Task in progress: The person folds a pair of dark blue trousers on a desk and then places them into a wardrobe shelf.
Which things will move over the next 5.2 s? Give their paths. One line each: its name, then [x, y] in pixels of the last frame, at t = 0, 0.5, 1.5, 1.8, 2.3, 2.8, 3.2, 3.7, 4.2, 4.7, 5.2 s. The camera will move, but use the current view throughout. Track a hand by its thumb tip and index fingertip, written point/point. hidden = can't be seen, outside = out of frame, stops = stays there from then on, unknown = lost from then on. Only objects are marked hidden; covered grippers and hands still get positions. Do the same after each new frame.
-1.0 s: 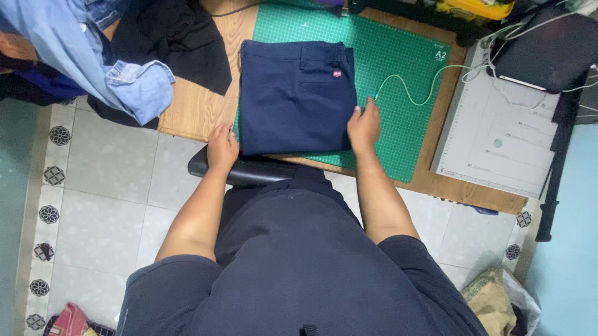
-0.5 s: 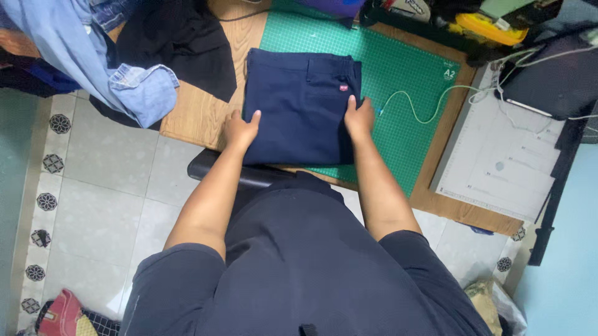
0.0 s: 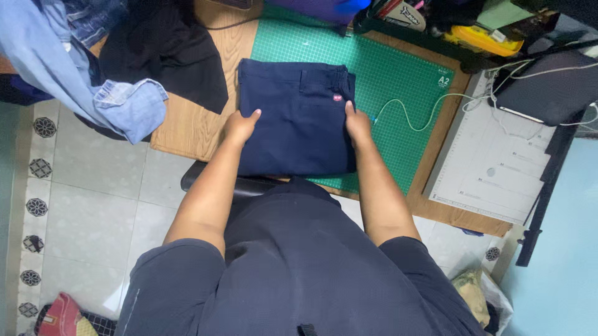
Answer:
left hand: [260, 111]/[247, 115] [272, 90]/[259, 69] [257, 66]/[251, 49] [291, 118]/[290, 94] [289, 109]/[274, 81] [279, 94]/[259, 67] [288, 143]/[285, 119] [251, 125]/[239, 105] [285, 174]/[283, 149] [297, 127]/[294, 107] [278, 105]/[268, 76]
right hand: [349, 102]/[348, 112] [339, 79]/[347, 70] [360, 68]/[365, 62] [352, 94]/[355, 89] [345, 77]/[352, 88] [344, 67]/[355, 83] [315, 135]/[320, 113] [328, 134]/[347, 110] [296, 168]/[298, 146] [296, 128]/[302, 104] [314, 123]/[331, 98]

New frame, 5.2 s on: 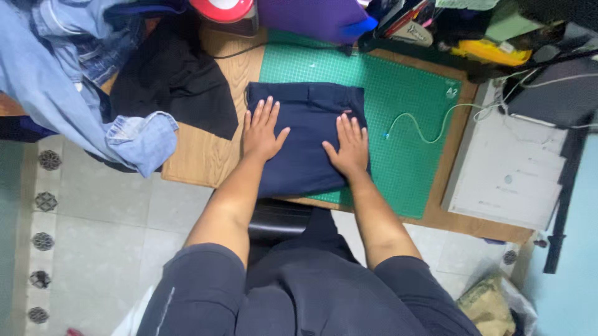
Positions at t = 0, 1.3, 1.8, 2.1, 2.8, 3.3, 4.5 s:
folded dark blue trousers: [306, 139] [306, 139] [306, 139] [306, 139] [306, 139] [307, 137] [328, 174]
left hand: [289, 129]/[276, 101] [284, 117]/[267, 92] [287, 127]/[267, 100] [291, 164]/[275, 139] [280, 165]/[268, 139] [264, 161]/[244, 150] [283, 148]/[288, 149]
right hand: [324, 144]/[340, 118] [320, 124]/[328, 90] [321, 123]/[332, 94] [332, 166]/[345, 141] [339, 167]/[349, 141] [356, 155]/[371, 141] [379, 205]/[379, 196]

